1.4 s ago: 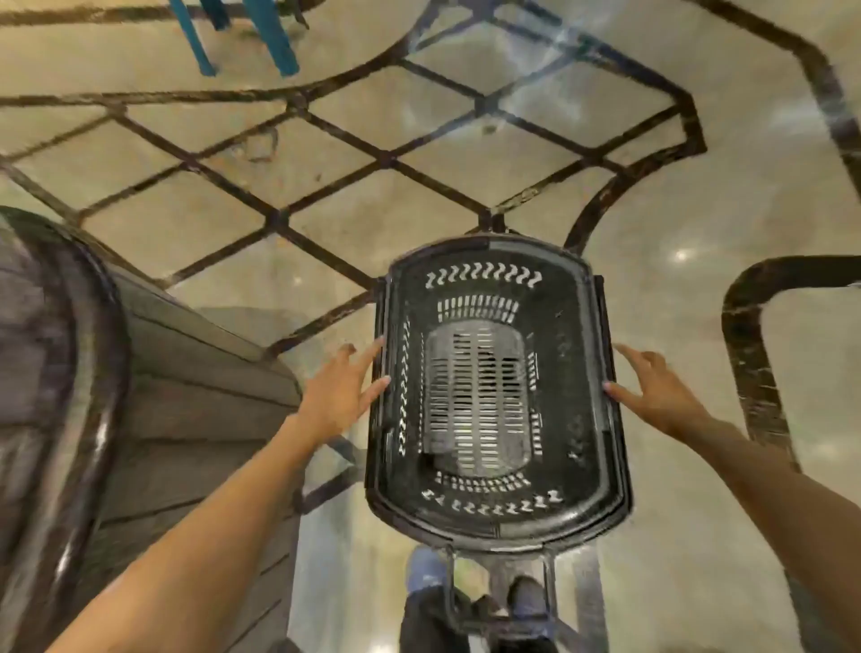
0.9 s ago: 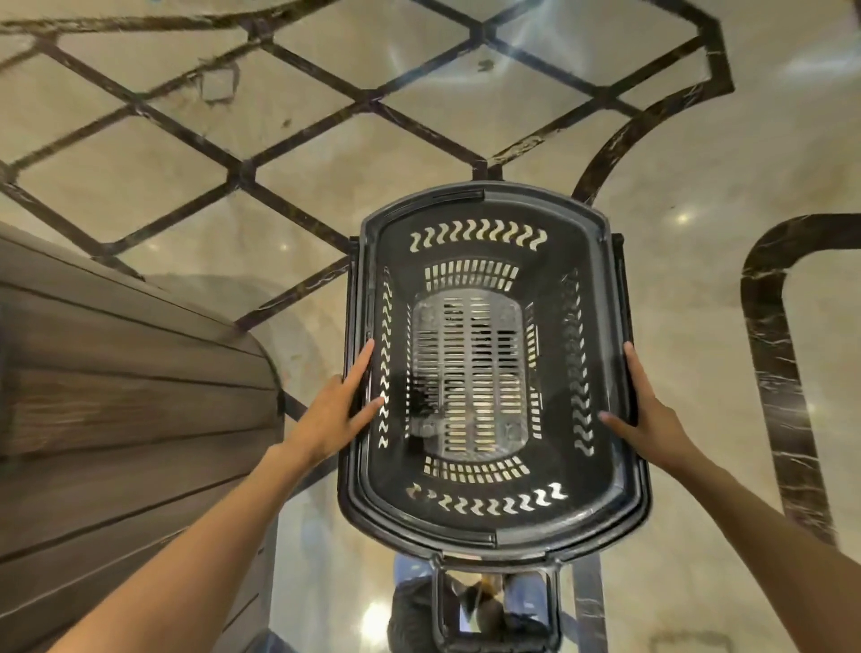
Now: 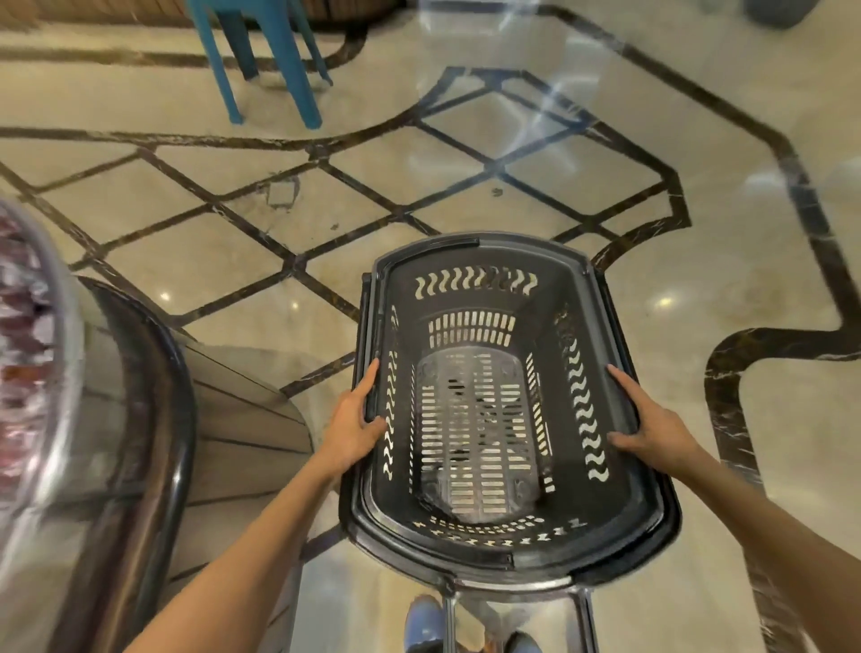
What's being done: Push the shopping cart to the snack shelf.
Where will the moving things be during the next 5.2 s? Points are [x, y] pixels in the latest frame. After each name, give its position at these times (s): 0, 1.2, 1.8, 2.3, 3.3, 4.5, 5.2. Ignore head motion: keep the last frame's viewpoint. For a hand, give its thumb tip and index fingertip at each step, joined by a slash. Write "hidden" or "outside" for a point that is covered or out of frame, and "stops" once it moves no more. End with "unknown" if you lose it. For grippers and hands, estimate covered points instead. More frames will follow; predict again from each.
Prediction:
black plastic shopping basket: [498, 411] outside outside outside outside outside outside
left hand: [396, 416]/[380, 358] outside outside outside outside outside outside
right hand: [605, 439]/[611, 366] outside outside outside outside outside outside

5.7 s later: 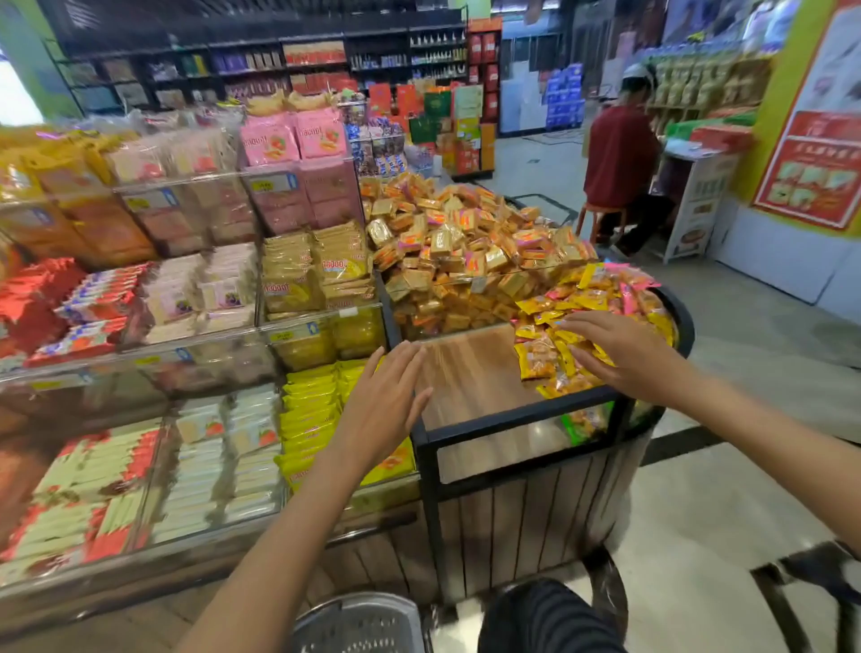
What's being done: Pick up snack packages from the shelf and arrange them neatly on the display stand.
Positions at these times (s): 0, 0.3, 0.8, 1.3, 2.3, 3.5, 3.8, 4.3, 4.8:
yellow snack packet: [537, 357] [537, 357] [537, 357] [537, 357] [561, 358] [507, 346] [501, 343] [492, 333] [501, 315]
left hand: [429, 386]/[415, 359] [456, 335]/[443, 317] [507, 341]/[497, 333] [518, 341]/[511, 321] [576, 365]/[567, 361] [502, 316]/[504, 322] [493, 315]/[497, 321] [478, 307]/[480, 314] [506, 335]/[501, 330]
right hand: [572, 353]/[564, 330] [561, 321]/[553, 305] [580, 331]/[574, 321] [599, 344]/[593, 332] [610, 342]/[600, 328] [513, 314]/[512, 317] [512, 313]/[509, 318] [508, 344]/[496, 323] [514, 340]/[503, 332]

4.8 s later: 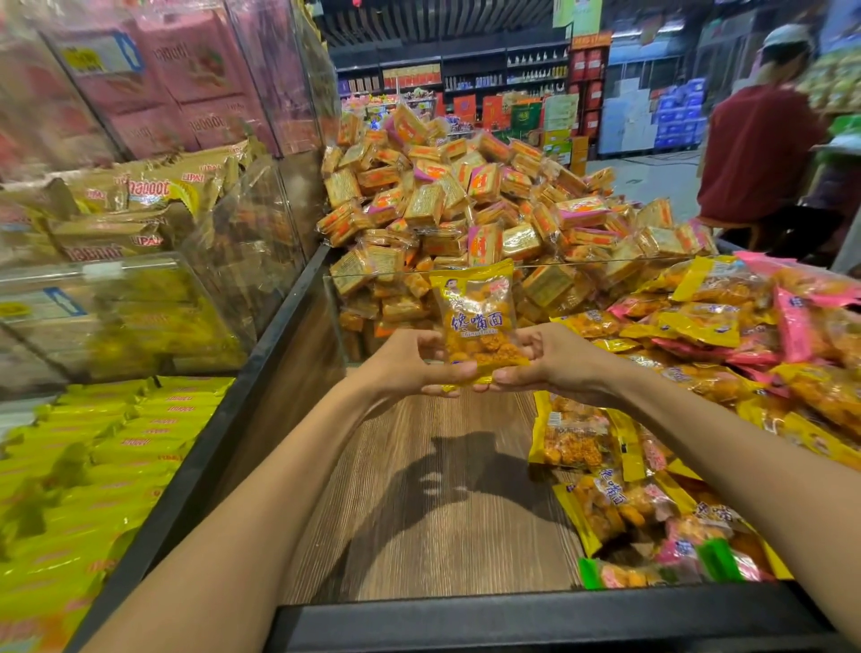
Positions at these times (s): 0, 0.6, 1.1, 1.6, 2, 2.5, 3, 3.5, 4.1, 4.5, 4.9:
yellow snack packet: [479, 324] [484, 305] [452, 320] [471, 349] [392, 378] [383, 385] [360, 383] stops
yellow snack packet: [581, 436] [581, 436] [581, 436] [581, 436] [581, 436] [581, 436] [581, 436] [575, 439] [482, 373] [486, 381] [488, 386]
left hand: [477, 368]/[472, 355] [484, 323]/[471, 312] [453, 309]/[461, 327] [485, 357]/[435, 317] [399, 381]/[372, 362] [408, 402]/[407, 388] [437, 370]/[430, 357] [574, 460]/[553, 417] [497, 378]/[476, 374] [472, 340]/[464, 353] [459, 339]/[466, 355]
right hand: [496, 381]/[477, 360] [488, 355]/[500, 307] [474, 330]/[473, 293] [484, 336]/[487, 330] [509, 350]/[510, 323] [523, 348]/[521, 327] [560, 338]/[552, 317] [569, 341]/[564, 323] [506, 315]/[510, 332] [498, 339]/[495, 347] [501, 324]/[507, 351]

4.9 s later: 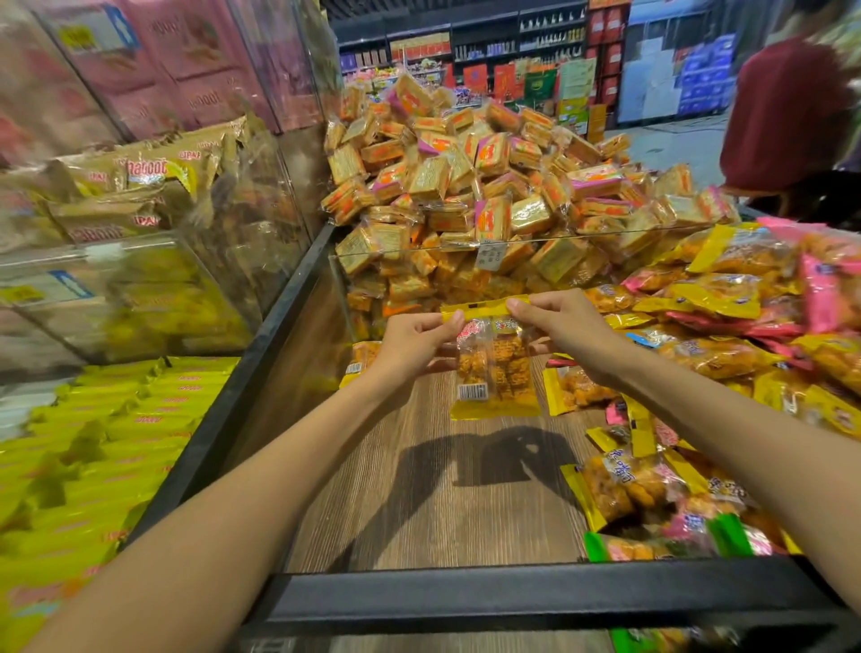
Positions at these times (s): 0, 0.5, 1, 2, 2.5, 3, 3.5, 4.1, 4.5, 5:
yellow snack packet: [491, 361] [465, 336] [483, 313] [477, 311] [488, 326] [423, 357] [416, 358] stops
yellow snack packet: [579, 388] [579, 388] [579, 388] [579, 388] [579, 388] [579, 388] [579, 388] [584, 388] [558, 372] [486, 346]
left hand: [463, 314]/[470, 330] [432, 292]/[446, 310] [475, 360]/[458, 317] [464, 310]/[479, 308] [491, 347]/[449, 290] [423, 366]/[403, 334] [410, 356]/[400, 348] [580, 391]/[573, 375] [565, 382]/[545, 373] [512, 361]/[490, 347]
right hand: [506, 298]/[512, 325] [498, 388]/[476, 352] [495, 348]/[484, 322] [492, 299]/[506, 276] [499, 317]/[505, 307] [533, 326]/[533, 296] [566, 320]/[564, 290] [589, 314]/[585, 291] [580, 313]/[580, 295] [489, 298]/[487, 316]

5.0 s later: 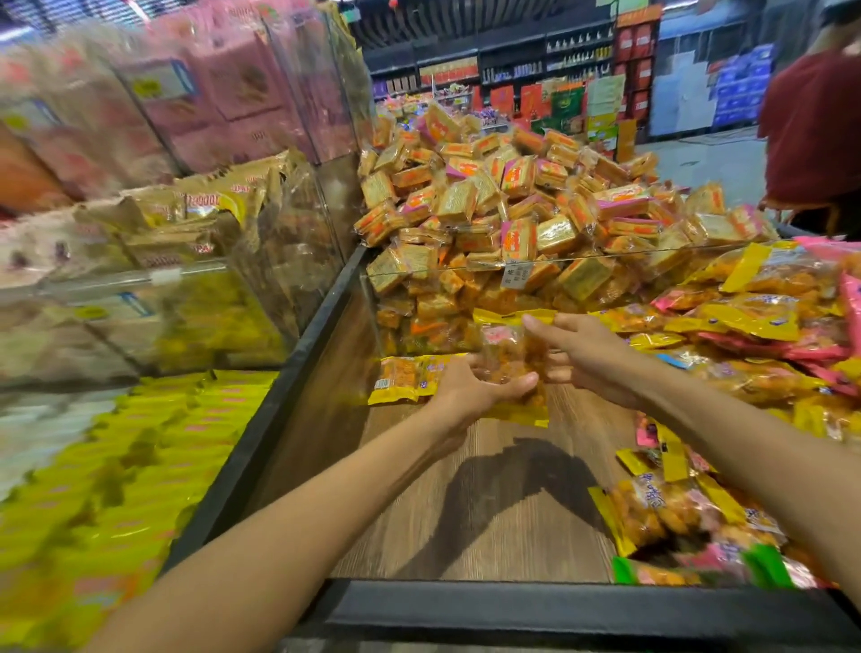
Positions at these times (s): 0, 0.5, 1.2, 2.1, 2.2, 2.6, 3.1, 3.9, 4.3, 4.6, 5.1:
yellow snack packet: [511, 365] [515, 388] [488, 362] [521, 323] [519, 321] [476, 325] [507, 343] [498, 380] [503, 376] [490, 367] [496, 368]
left hand: [538, 380]/[516, 366] [496, 341]/[503, 359] [452, 312]/[475, 332] [506, 339]/[500, 329] [509, 331]/[503, 324] [491, 322]/[484, 331] [504, 346]/[488, 327] [496, 373]/[474, 362] [510, 387]/[505, 362] [496, 375]/[490, 348] [566, 362]/[548, 348]
right hand: [515, 318]/[513, 336] [518, 333]/[517, 350] [505, 411]/[486, 362] [519, 356]/[529, 307] [510, 356]/[522, 305] [493, 353]/[482, 306] [512, 331]/[519, 321] [576, 307]/[581, 276] [579, 307]/[580, 278] [594, 304]/[596, 272] [654, 280]/[653, 261]

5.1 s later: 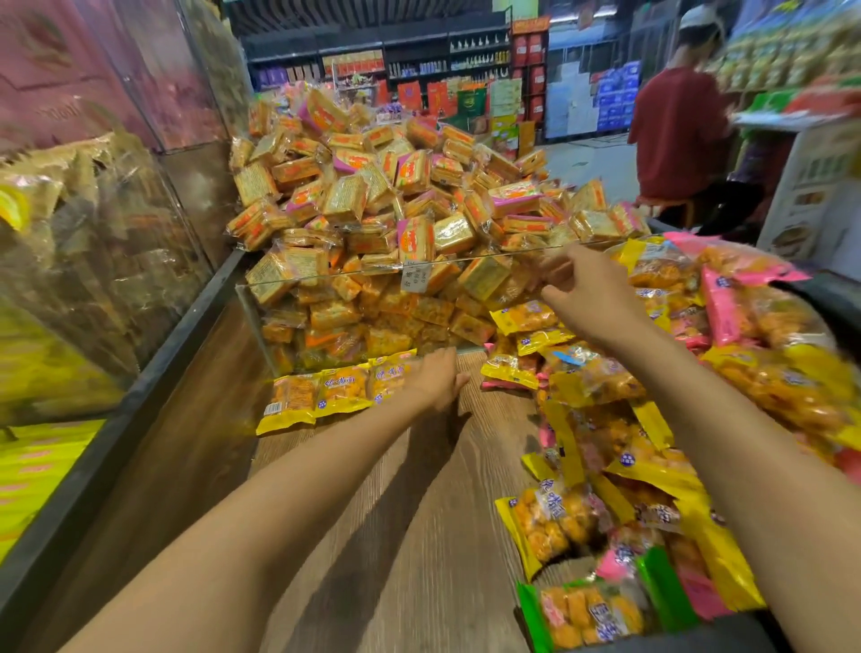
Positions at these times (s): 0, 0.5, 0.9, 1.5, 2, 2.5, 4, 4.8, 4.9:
yellow snack packet: [511, 365] [523, 367] [509, 366] [490, 358] [441, 354] [414, 404] [408, 352] [384, 352] [394, 352]
left hand: [469, 368]/[451, 353] [518, 351]/[493, 350] [500, 367]/[499, 356] [463, 362]/[463, 358] [427, 369]/[425, 352] [384, 334]/[394, 354] [392, 415]/[382, 359] [393, 345]/[405, 341] [400, 349]/[411, 342]
right hand: [541, 281]/[540, 262] [594, 319]/[582, 290] [607, 313]/[599, 280] [612, 320]/[601, 285] [445, 305]/[441, 327] [413, 350]/[412, 349] [417, 369]/[411, 346] [416, 329]/[423, 316] [414, 333]/[426, 325]

